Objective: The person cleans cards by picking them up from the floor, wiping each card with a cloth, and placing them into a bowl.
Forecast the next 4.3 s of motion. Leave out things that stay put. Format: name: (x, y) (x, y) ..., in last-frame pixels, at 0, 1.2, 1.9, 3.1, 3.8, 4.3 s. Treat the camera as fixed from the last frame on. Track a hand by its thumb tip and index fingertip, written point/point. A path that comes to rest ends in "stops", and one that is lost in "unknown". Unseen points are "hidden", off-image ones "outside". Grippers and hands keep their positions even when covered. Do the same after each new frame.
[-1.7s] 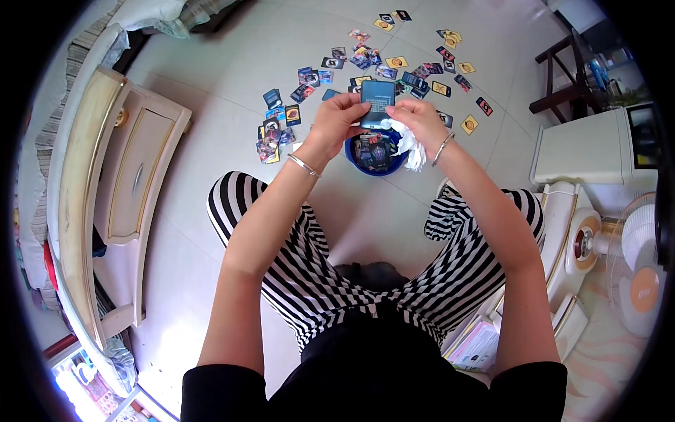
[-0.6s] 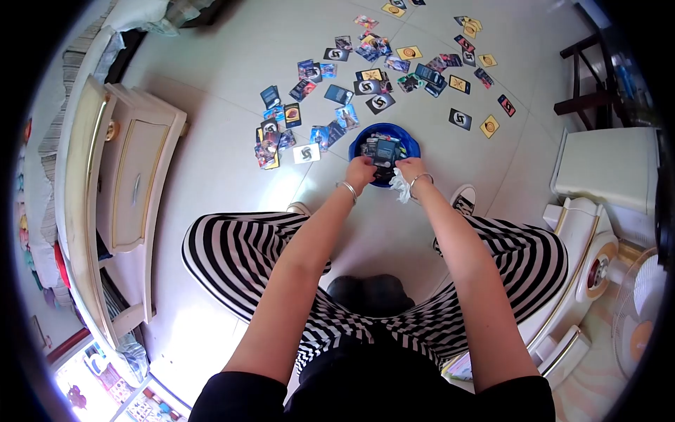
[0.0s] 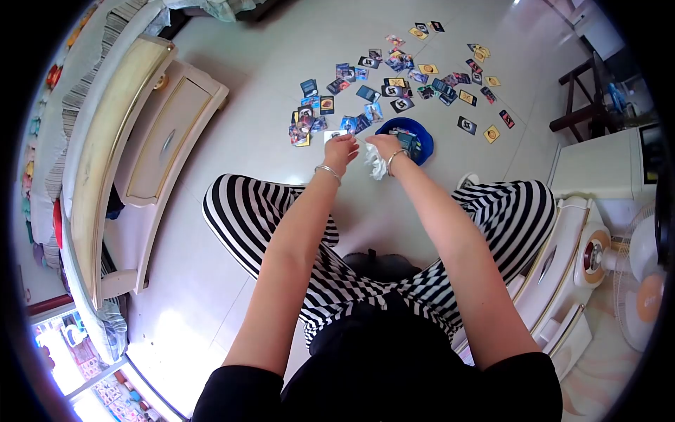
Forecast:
white cloth: (376, 162) (348, 156) (402, 106) (395, 138) (360, 142) (370, 128)
black swirl card with teal face: (335, 136) (332, 137) (391, 131) (369, 122) (372, 124) (373, 132)
left hand: (355, 141)/(354, 137) (333, 135)/(334, 139) (375, 108)/(402, 113) (347, 98)/(376, 97) (357, 106)/(386, 109) (358, 104)/(387, 103)
right hand: (366, 139)/(364, 141) (336, 138)/(340, 141) (396, 107)/(399, 98) (391, 128)/(390, 120) (373, 135)/(367, 133) (382, 127)/(375, 125)

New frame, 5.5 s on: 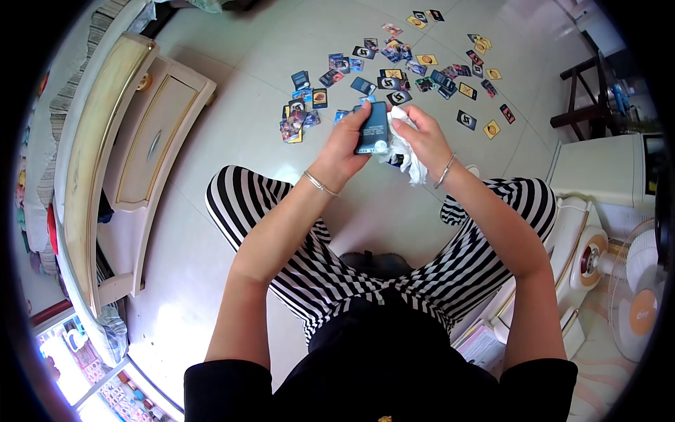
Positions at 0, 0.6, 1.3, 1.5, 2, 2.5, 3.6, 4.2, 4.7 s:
white cloth: (406, 150) (430, 162) (423, 155) (417, 153) (349, 136) (345, 144) (372, 118) (356, 151) (405, 127)
black swirl card with teal face: (372, 129) (397, 121) (403, 140) (398, 137) (394, 134) (394, 134) hidden hidden hidden
blue picture card with navy reverse: (342, 116) (342, 116) (342, 116) (342, 116) (342, 116) (344, 121) (376, 144) (367, 125) (365, 125)
left hand: (362, 102)/(377, 104) (384, 117)/(384, 112) (392, 135)/(392, 134) (387, 137)/(385, 135) (332, 120)/(330, 117) (340, 124)/(337, 128) (365, 117)/(391, 110) (349, 112)/(376, 99) (347, 105)/(363, 103)
right hand: (393, 123)/(390, 123) (419, 126)/(417, 135) (424, 129)/(422, 135) (422, 129)/(419, 136) (346, 113)/(344, 118) (344, 125)/(343, 131) (384, 121)/(377, 113) (370, 150)/(364, 144) (400, 110)/(398, 104)

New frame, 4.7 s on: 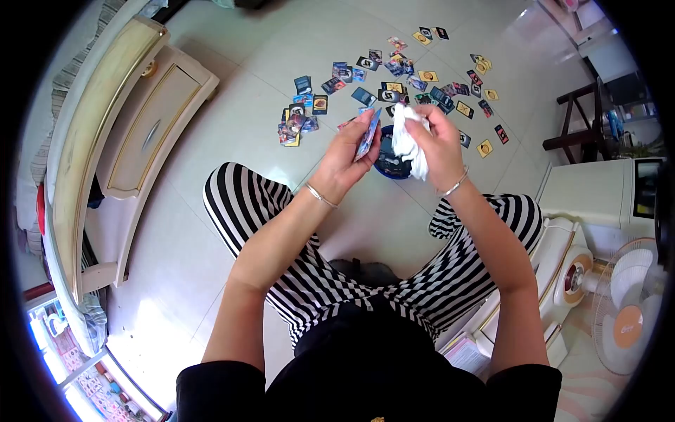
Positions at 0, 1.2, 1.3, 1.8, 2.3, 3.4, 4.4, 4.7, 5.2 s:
white cloth: (409, 140) (370, 134) (355, 163) (387, 175) (417, 183) (395, 169) (345, 148) (357, 145) (395, 111)
blue picture card with navy reverse: (368, 135) (370, 152) (361, 137) (356, 125) (389, 137) (397, 147) (397, 147) (397, 147) hidden
navy and red card with purple picture: (351, 126) (351, 126) (351, 126) (351, 126) (351, 126) (351, 126) (348, 130) (344, 117) (383, 141)
left hand: (353, 114)/(369, 114) (359, 122)/(383, 122) (350, 116)/(373, 114) (336, 106)/(348, 95) (386, 141)/(388, 142) (373, 149)/(371, 146) (343, 132)/(337, 136) (346, 118)/(349, 117) (367, 119)/(401, 131)
right hand: (406, 124)/(405, 118) (385, 133)/(378, 130) (369, 161)/(362, 158) (378, 143)/(370, 150) (404, 152)/(401, 156) (396, 148)/(394, 150) (349, 132)/(345, 136) (350, 122)/(350, 128) (402, 115)/(401, 105)

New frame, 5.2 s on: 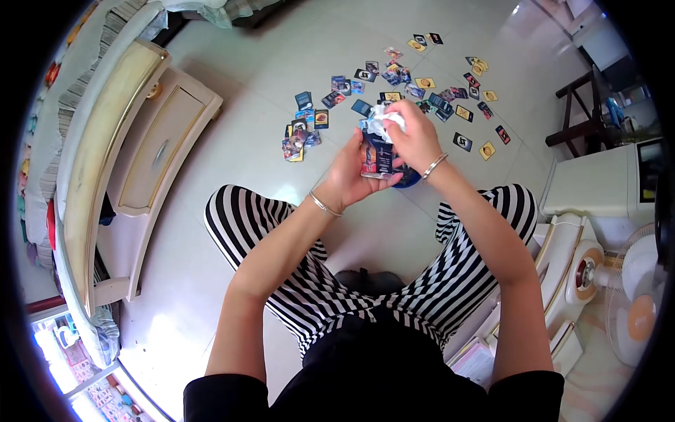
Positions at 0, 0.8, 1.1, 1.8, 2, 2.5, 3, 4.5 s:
white cloth: (384, 120) (377, 130) (365, 169) (377, 137) (360, 154) (356, 153) (397, 190) (405, 192)
navy and red card with purple picture: (377, 151) (379, 160) (368, 141) (376, 156) (368, 147) (368, 148) (366, 142) (400, 161)
left hand: (359, 131)/(392, 139) (362, 133)/(395, 131) (345, 125)/(377, 120) (364, 130)/(391, 131) (358, 126)/(387, 126) (359, 125)/(388, 124) (355, 127)/(375, 123) (392, 167)/(388, 160)
right hand: (391, 124)/(390, 114) (391, 134)/(386, 130) (378, 170)/(374, 169) (386, 140)/(384, 133) (375, 153)/(373, 150) (371, 155)/(367, 151) (382, 167)/(390, 169) (402, 166)/(401, 174)

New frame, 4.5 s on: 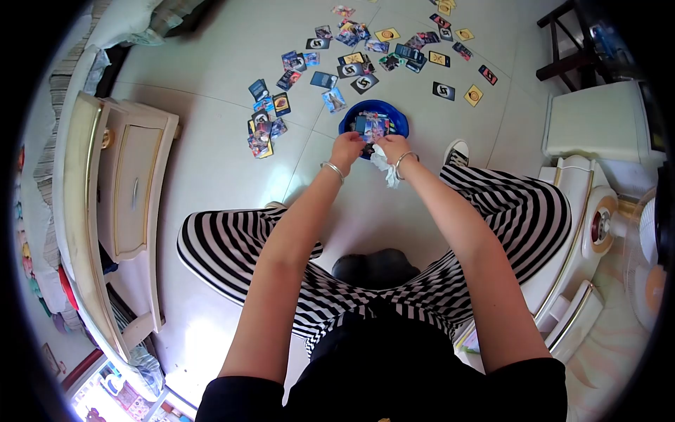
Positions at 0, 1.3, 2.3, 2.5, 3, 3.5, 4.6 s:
white cloth: (386, 167) (433, 270) (497, 189) (477, 184) (421, 158) (421, 143) (445, 90)
small black stool: (374, 269) (378, 266) (455, 221) (459, 212) (469, 207) stops
left hand: (365, 142)/(360, 134) (308, 267)/(316, 266) (383, 267)/(389, 262) (385, 262)/(389, 256) (279, 151)/(272, 143) (356, 145)/(345, 131) (437, 94)/(436, 95)
right hand: (375, 139)/(378, 146) (403, 267)/(412, 269) (484, 200)/(485, 200) (467, 185)/(466, 183) (399, 145)/(409, 151) (405, 128)/(411, 126) (442, 90)/(447, 84)

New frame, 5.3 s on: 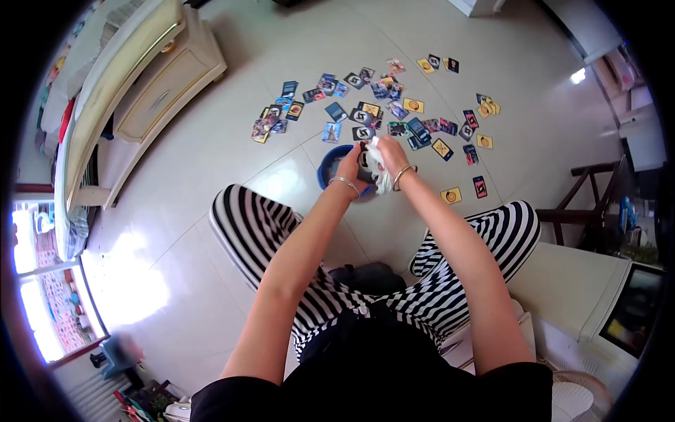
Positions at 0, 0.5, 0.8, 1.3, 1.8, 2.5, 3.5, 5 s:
white cloth: (380, 167) (336, 170) (342, 170) (358, 152) (374, 179) (347, 180) (335, 163) (363, 203)
black swirl card with teal face: (365, 161) (346, 169) (349, 160) (358, 166) (351, 150) (339, 154) (342, 175) (332, 164)
left hand: (358, 144)/(373, 146) (332, 156)/(345, 149) (335, 149)/(350, 139) (344, 147)/(360, 141) (352, 153)/(356, 147) (318, 144)/(353, 152) (330, 152)/(346, 146) (322, 153)/(335, 146)
right hand: (373, 143)/(369, 147) (347, 174)/(339, 165) (352, 176)/(344, 171) (366, 157)/(361, 152) (371, 158)/(373, 149) (335, 171)/(335, 163) (344, 162)/(337, 155) (355, 189)/(350, 184)

